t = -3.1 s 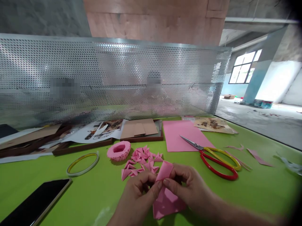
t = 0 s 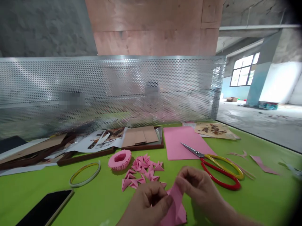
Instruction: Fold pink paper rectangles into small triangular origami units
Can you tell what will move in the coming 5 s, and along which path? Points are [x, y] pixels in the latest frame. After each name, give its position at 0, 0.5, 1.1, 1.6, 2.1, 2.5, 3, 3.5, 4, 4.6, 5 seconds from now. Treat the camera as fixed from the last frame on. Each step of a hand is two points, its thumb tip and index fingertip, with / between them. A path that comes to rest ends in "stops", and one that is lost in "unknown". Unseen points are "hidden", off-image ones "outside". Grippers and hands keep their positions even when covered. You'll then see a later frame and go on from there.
pink paper rectangle: [175, 201] [168, 191] [171, 203] [170, 203] [169, 203] [169, 204] [168, 204] [168, 205] [166, 203] [174, 184] [171, 195]
left hand: [175, 196]/[168, 211] [170, 187]/[169, 199] [172, 188]/[174, 203] [169, 190]/[171, 203] [170, 191]/[171, 202] [170, 191]/[171, 200] [170, 191]/[169, 197] [171, 192]/[170, 197] [177, 199]/[174, 202] [175, 198]/[169, 207] [173, 192]/[170, 195]
right hand: [174, 180]/[181, 190] [165, 196]/[166, 193] [168, 190]/[179, 202] [167, 191]/[176, 205] [167, 192]/[172, 206] [166, 192]/[172, 207] [168, 193]/[172, 208] [167, 194]/[174, 209] [167, 192]/[175, 205] [176, 171]/[180, 182] [171, 183]/[179, 199]

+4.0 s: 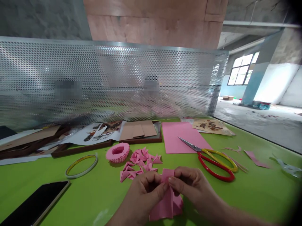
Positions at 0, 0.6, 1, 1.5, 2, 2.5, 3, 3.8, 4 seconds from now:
pink paper rectangle: [166, 193] [174, 175] [171, 186] [168, 192] [165, 193] [168, 186] [167, 189] [170, 194] [170, 194]
left hand: [177, 189]/[173, 192] [174, 189]/[167, 197] [172, 183]/[169, 186] [168, 179]/[163, 190] [158, 169]/[156, 180] [168, 184]/[164, 195] [170, 183]/[169, 192] [169, 182]/[168, 187] [167, 181]/[167, 184]
right hand: [167, 183]/[174, 195] [176, 163]/[179, 174] [171, 175]/[178, 189] [165, 190]/[174, 197] [166, 189]/[173, 196] [173, 167]/[173, 185] [167, 188]/[166, 185] [176, 186]/[166, 188] [175, 186]/[165, 189]

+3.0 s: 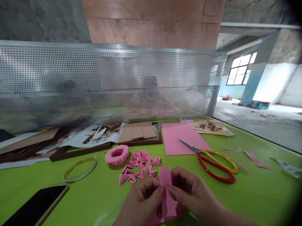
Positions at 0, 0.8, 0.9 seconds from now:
pink paper rectangle: [167, 192] [170, 197] [170, 198]
left hand: [170, 186]/[168, 195] [168, 185]/[168, 191] [166, 184]/[166, 187]
right hand: [166, 192]/[165, 188] [176, 189]/[165, 192] [175, 189]/[164, 193]

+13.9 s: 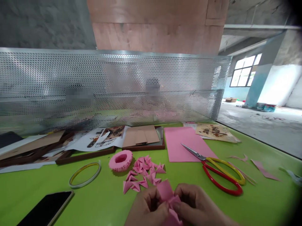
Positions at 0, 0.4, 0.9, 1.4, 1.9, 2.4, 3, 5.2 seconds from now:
pink paper rectangle: [168, 198] [169, 192] [171, 195] [170, 203] [170, 212] [171, 217] [171, 209] hidden
right hand: [165, 206]/[175, 210] [168, 207]/[170, 210] [168, 193]/[170, 195] [167, 201]/[168, 197] [176, 205]/[167, 208] [179, 208]/[168, 214] [171, 203]/[165, 199] [176, 188]/[165, 182]

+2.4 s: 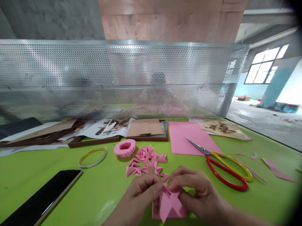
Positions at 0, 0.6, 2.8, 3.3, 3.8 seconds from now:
pink paper rectangle: [168, 200] [169, 192] hidden [167, 187] [167, 184]
left hand: [165, 184]/[164, 195] [164, 182]/[162, 203] unknown
right hand: [178, 193]/[166, 196] [170, 187]/[164, 183] [176, 173]/[165, 168] [168, 186]/[174, 190] [169, 185]/[170, 193]

